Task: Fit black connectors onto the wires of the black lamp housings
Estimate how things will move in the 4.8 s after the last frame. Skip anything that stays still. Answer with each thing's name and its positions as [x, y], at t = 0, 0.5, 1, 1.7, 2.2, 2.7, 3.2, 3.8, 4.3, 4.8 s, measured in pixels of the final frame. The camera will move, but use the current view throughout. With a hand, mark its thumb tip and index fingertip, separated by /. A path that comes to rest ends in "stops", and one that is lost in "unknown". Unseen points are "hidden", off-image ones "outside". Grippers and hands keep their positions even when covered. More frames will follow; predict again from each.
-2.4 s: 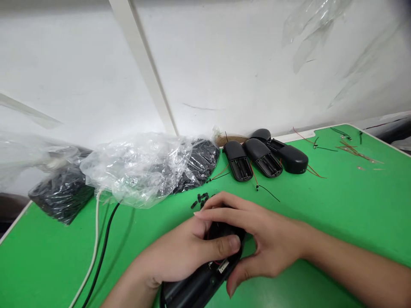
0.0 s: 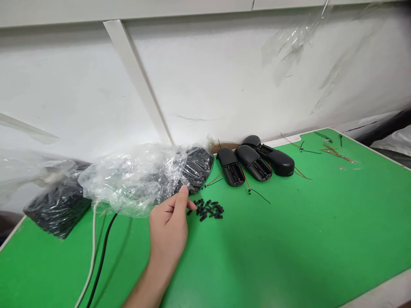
black lamp housing with wires: [277, 161] [277, 161] [277, 161] [309, 138] [219, 200] [215, 190] [218, 202] [206, 205] [171, 189] [177, 191]
left hand: [188, 188]/[192, 211] [193, 189]/[196, 214] [197, 191]/[199, 217] [193, 191]/[197, 215] [204, 201]/[207, 189] [200, 193]/[221, 201] [197, 190]/[227, 206] [206, 197]/[213, 198] [168, 186]/[184, 189] [172, 187]/[192, 187]

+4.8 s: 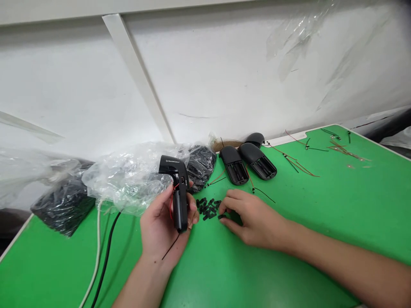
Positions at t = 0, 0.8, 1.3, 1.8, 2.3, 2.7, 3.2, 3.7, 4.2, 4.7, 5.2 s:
black lamp housing with wires: [179, 190] [199, 201] [203, 208] [209, 210] [208, 208] [208, 213] [209, 215] [208, 222] [209, 234] stops
small black connector: [222, 216] [220, 205] [225, 203] [225, 198] [225, 197] [224, 200] [223, 203] [222, 206] [221, 207] [221, 206] [220, 210]
left hand: [174, 186]/[194, 185] [202, 191]/[202, 191] [210, 194]/[209, 193] [212, 195]/[214, 194] [213, 194]/[212, 195] [214, 196]/[210, 196] [219, 198]/[210, 203] [218, 201]/[209, 204] [223, 211]/[219, 212] [223, 210]/[219, 198] [219, 209]/[217, 190]
right hand: [225, 219]/[224, 216] [222, 207]/[221, 203] [227, 205]/[227, 199] [225, 200]/[222, 194] [225, 200]/[221, 194] [224, 213]/[223, 194] [224, 214]/[226, 202] [225, 217]/[227, 208] [225, 226]/[229, 217] [222, 226]/[231, 217] [219, 227]/[230, 230]

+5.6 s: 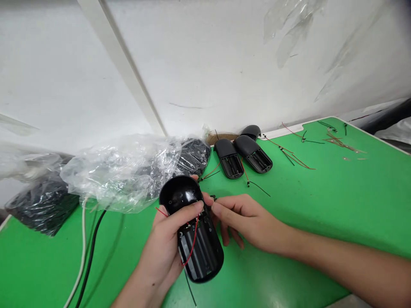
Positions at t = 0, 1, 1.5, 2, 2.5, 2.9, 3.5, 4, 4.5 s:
black lamp housing with wires: [194, 228] [207, 232] [213, 235] [214, 238] [214, 241] [210, 237] [209, 236] [208, 236] [212, 239]
small black connector: [213, 198] [218, 207] hidden hidden hidden hidden hidden hidden hidden
left hand: [207, 201]/[193, 177] [213, 200]/[206, 187] [220, 202]/[210, 199] [221, 201]/[213, 202] [219, 201]/[212, 203] [211, 197]/[209, 198] [206, 197]/[205, 198] [209, 199]/[205, 197] [212, 202]/[208, 200]
right hand: [209, 214]/[217, 233] [215, 222]/[230, 238] [221, 229]/[233, 241] [221, 234]/[238, 245] [223, 236]/[241, 246] [221, 229]/[239, 241] [221, 221]/[241, 241] [220, 228]/[239, 242] [220, 229]/[235, 240]

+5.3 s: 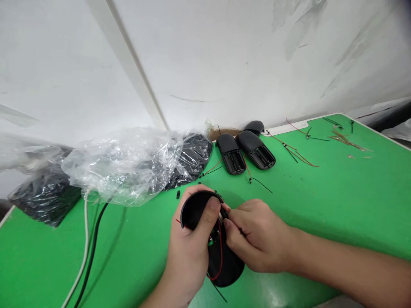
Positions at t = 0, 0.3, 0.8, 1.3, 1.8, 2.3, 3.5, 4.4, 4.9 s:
black lamp housing with wires: [216, 237] [215, 233] [213, 233] [214, 237] [215, 233] [214, 231] [216, 238] [182, 216] [161, 197]
left hand: [215, 199]/[210, 199] [214, 193]/[211, 194] [213, 195]/[210, 197] [217, 198]/[212, 201] [208, 193]/[218, 196] [208, 193]/[221, 202] [214, 196]/[221, 208] [187, 181]/[197, 185] [175, 202]/[168, 188]
right hand: [224, 227]/[242, 239] [224, 222]/[242, 235] [221, 222]/[238, 235] [223, 227]/[239, 241] [223, 219]/[242, 234] [223, 220]/[240, 234] [224, 226]/[241, 240] [226, 206]/[244, 225] [226, 205]/[244, 223]

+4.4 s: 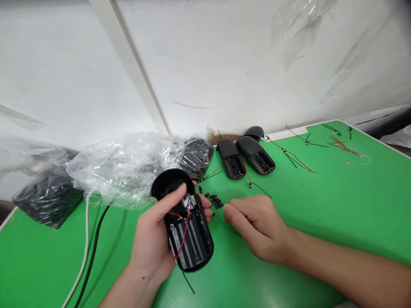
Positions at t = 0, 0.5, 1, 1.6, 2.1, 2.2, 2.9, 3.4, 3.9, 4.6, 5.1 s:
black lamp housing with wires: [184, 219] [163, 200] [170, 207] [179, 216] [182, 216] [183, 217] [190, 211] [194, 215] [195, 219] [213, 235] [220, 234]
left hand: [188, 185]/[198, 189] [176, 205]/[170, 192] unknown
right hand: [226, 211]/[244, 230] [226, 209]/[245, 227] [222, 216]/[242, 230] [218, 221]/[237, 234] [208, 245]/[187, 220] [208, 248]/[188, 221] [210, 236]/[200, 192] [206, 245]/[203, 190] [207, 253]/[200, 195] [218, 198]/[198, 268] [219, 196]/[200, 243]

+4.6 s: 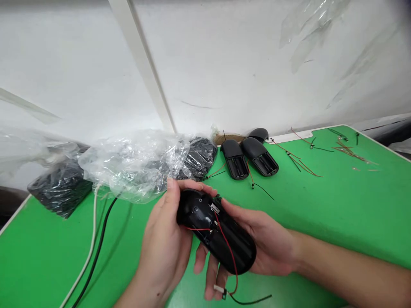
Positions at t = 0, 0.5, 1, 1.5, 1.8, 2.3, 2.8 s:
black lamp housing with wires: [216, 230] [223, 230] [224, 232] [227, 232] stops
left hand: [179, 180]/[196, 189] [186, 183]/[203, 196] [190, 185]/[207, 201] [194, 186]/[208, 202] [193, 184]/[205, 197] [192, 186]/[206, 201] [194, 190]/[208, 202]
right hand: [221, 196]/[200, 261] [223, 194]/[202, 237] [221, 194]/[203, 236] [221, 196]/[208, 238] [221, 197]/[208, 237] [222, 197]/[209, 238] [222, 196]/[211, 240]

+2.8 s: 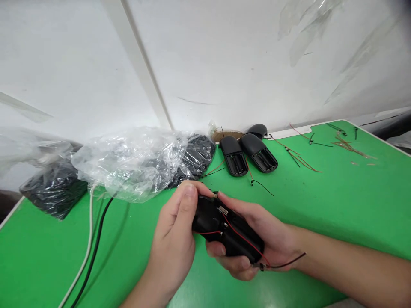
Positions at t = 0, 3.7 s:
left hand: [191, 187]/[207, 200] [200, 188]/[198, 210]
right hand: [220, 193]/[210, 238] [323, 169]/[334, 139]

